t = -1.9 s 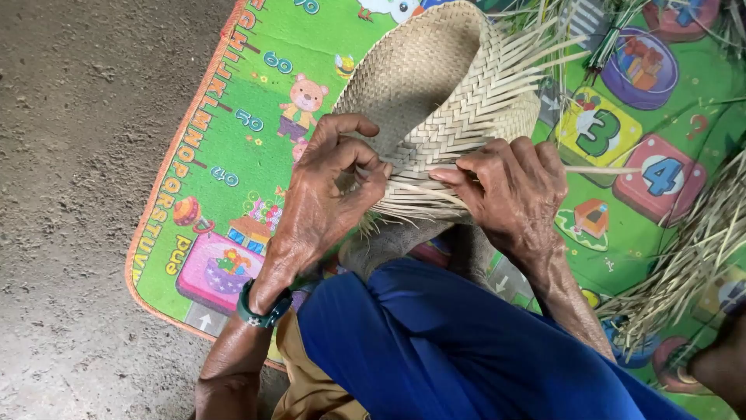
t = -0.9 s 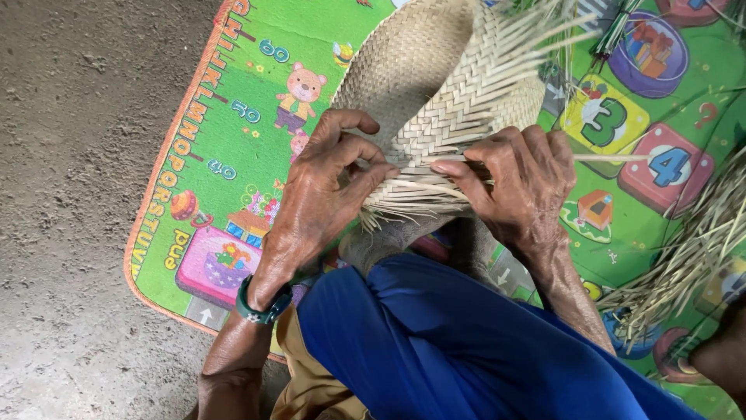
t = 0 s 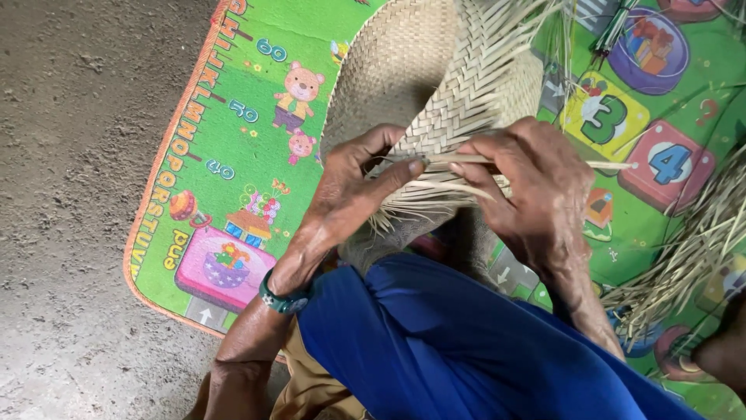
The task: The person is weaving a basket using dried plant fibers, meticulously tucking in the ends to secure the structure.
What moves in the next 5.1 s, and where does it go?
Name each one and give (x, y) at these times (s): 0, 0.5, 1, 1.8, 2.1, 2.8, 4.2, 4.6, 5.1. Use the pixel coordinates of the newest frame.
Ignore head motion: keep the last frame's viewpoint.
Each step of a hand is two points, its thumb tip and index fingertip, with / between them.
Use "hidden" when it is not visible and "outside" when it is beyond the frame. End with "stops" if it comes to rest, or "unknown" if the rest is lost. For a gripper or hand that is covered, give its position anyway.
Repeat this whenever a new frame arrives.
woven straw basket: (437, 105) (441, 106) (439, 107) (424, 99) (467, 80) (471, 22) (483, 59) (492, 57) (501, 55)
thin pointed wooden weaving stick: (532, 162) (532, 169) (526, 164) (591, 140) (683, 136) (570, 16) (733, 48) (624, 99) (654, 105)
left hand: (423, 162)/(425, 152) (433, 165)/(425, 161) (433, 159)/(424, 162) (412, 148)/(402, 159) (463, 97)/(471, 105) (435, 77)/outside (440, 39)/(455, 36) (453, 56)/(480, 50) (447, 63)/(468, 51)
right hand: (453, 159)/(465, 145) (464, 155)/(460, 152) (477, 150)/(486, 156) (557, 124)/(561, 118) (670, 108)/(659, 107) (484, 34)/(510, 13) (692, 21)/(682, 7) (571, 105)/(531, 77) (579, 101)/(549, 74)

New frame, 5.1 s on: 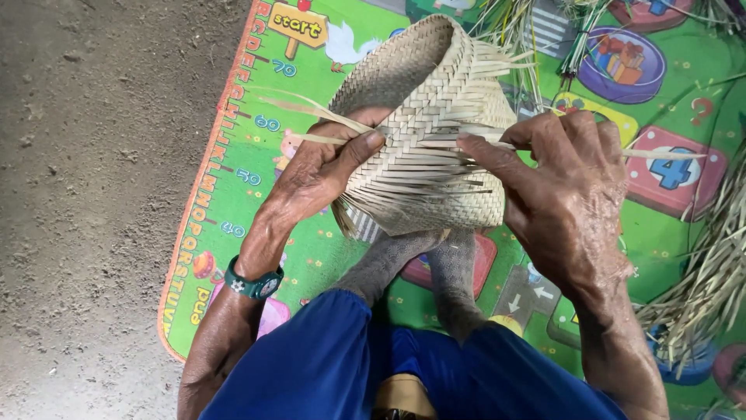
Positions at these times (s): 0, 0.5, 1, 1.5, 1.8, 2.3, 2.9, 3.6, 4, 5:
thin pointed wooden weaving stick: (565, 149) (551, 146) (513, 149) (511, 158) (516, 165) (511, 172) (498, 169) (505, 159) (506, 159) (518, 160)
left hand: (380, 136)/(401, 121) (384, 137)/(408, 127) (392, 158)/(410, 123) (390, 159)/(404, 162) (391, 169)/(407, 177) (425, 195)/(426, 198) (386, 175)/(378, 187) (350, 179)/(352, 180) (376, 170)/(360, 184) (369, 168)/(356, 182)
right hand: (503, 151)/(465, 135) (485, 150)/(452, 138) (464, 152)/(456, 145) (459, 163)/(453, 157) (465, 169)/(461, 171) (411, 193)/(461, 167) (440, 182)/(447, 176) (433, 167)/(447, 166) (434, 163)/(455, 166) (425, 169)/(474, 163)

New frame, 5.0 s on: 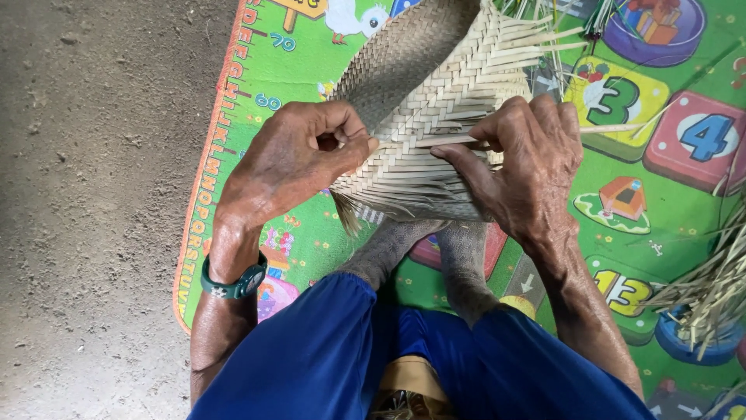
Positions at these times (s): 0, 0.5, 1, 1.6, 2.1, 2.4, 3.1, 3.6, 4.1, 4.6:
thin pointed wooden weaving stick: (529, 134) (503, 142) (519, 148) (497, 185) (498, 180) (497, 192) (489, 188) (509, 168) (528, 152) (601, 119)
left hand: (365, 148)/(351, 164) (387, 142)/(370, 148) (409, 162)/(406, 99) (411, 153)/(425, 85) (395, 164)/(413, 104) (401, 162)/(413, 98) (429, 156)/(436, 134) (429, 155)/(402, 150) (432, 169)/(430, 174) (426, 170)/(442, 162)
right hand: (427, 147)/(481, 139) (428, 157)/(479, 142) (454, 165)/(483, 140) (452, 165)/(439, 152) (452, 163)/(441, 149) (437, 174)/(445, 160) (458, 165)/(448, 158) (497, 144)/(489, 156) (528, 137)/(518, 142) (585, 96)/(585, 84)

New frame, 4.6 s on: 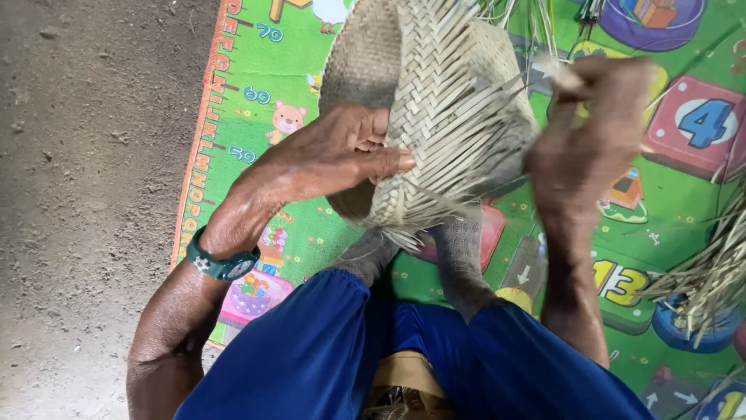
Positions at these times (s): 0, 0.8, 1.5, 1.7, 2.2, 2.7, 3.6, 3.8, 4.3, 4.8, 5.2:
woven straw basket: (424, 107) (432, 105) (430, 107) (429, 106) (427, 100) (428, 96) (428, 96) (417, 96) stops
thin pointed wooden weaving stick: (597, 107) (565, 161) (554, 143) (542, 143) (530, 141) (532, 133) (525, 137) (519, 140) (512, 135) (513, 131) (519, 133)
left hand: (414, 165)/(432, 156) (415, 132)/(352, 143) (418, 147)/(363, 153) (414, 140)/(378, 162) (407, 130)/(382, 153) (378, 117)/(394, 136) (402, 160)/(411, 158) (401, 204)/(404, 203) (370, 164)/(359, 174) (352, 166)/(340, 180) (360, 160)/(343, 178)
right hand: (580, 83)/(580, 71) (474, 160)/(448, 154) (476, 149)/(444, 148) (463, 156)/(446, 146) (449, 147)/(439, 143) (452, 136)/(447, 129) (447, 144)/(440, 137) (440, 151)/(435, 141) (429, 145)/(428, 137) (421, 140)/(439, 134) (415, 144)/(454, 135)

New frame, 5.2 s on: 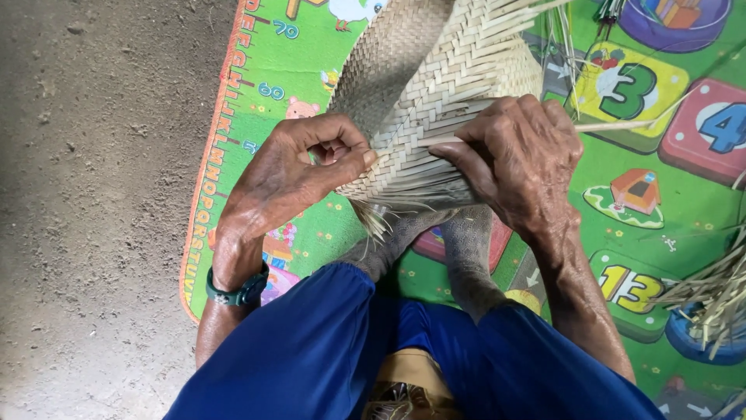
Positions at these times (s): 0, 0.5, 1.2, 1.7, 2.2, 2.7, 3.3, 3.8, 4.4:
thin pointed wooden weaving stick: (534, 133) (533, 135) (506, 145) (506, 178) (562, 155) (647, 143) (539, 178) (551, 164) (546, 144)
left hand: (374, 156)/(357, 173) (385, 156)/(363, 173) (405, 154)/(380, 152) (407, 166)/(362, 162) (408, 161)/(344, 152) (406, 156)/(348, 149) (408, 151)/(393, 137) (406, 156)/(407, 111) (415, 154)/(411, 84)
right hand: (429, 142)/(468, 134) (424, 146)/(466, 138) (421, 182)/(472, 139) (451, 167)/(435, 169) (515, 147)/(522, 148) (582, 109)/(604, 115) (443, 193)/(440, 167) (474, 166)/(442, 157) (473, 158)/(438, 162)

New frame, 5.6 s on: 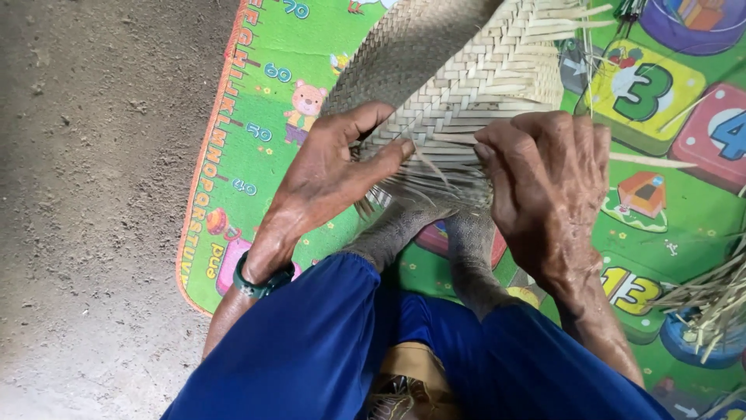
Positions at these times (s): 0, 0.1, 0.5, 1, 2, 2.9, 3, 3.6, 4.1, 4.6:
thin pointed wooden weaving stick: (562, 152) (560, 151) (548, 136) (539, 140) (528, 149) (525, 138) (522, 139) stops
left hand: (411, 141)/(414, 144) (408, 136)/(401, 146) (412, 152)/(379, 157) (412, 149)/(434, 128) (369, 148)/(354, 153) (386, 142)/(370, 149) (381, 141)/(367, 150) (363, 164)/(350, 167) (362, 164)/(344, 169) (364, 166)/(352, 170)
right hand: (481, 137)/(488, 130) (481, 135)/(485, 129) (471, 144)/(471, 136) (470, 134)/(473, 131) (438, 143)/(455, 141) (451, 149)/(455, 146) (444, 153)/(450, 147) (430, 153)/(445, 145) (417, 154)/(451, 149) (416, 154)/(457, 146)

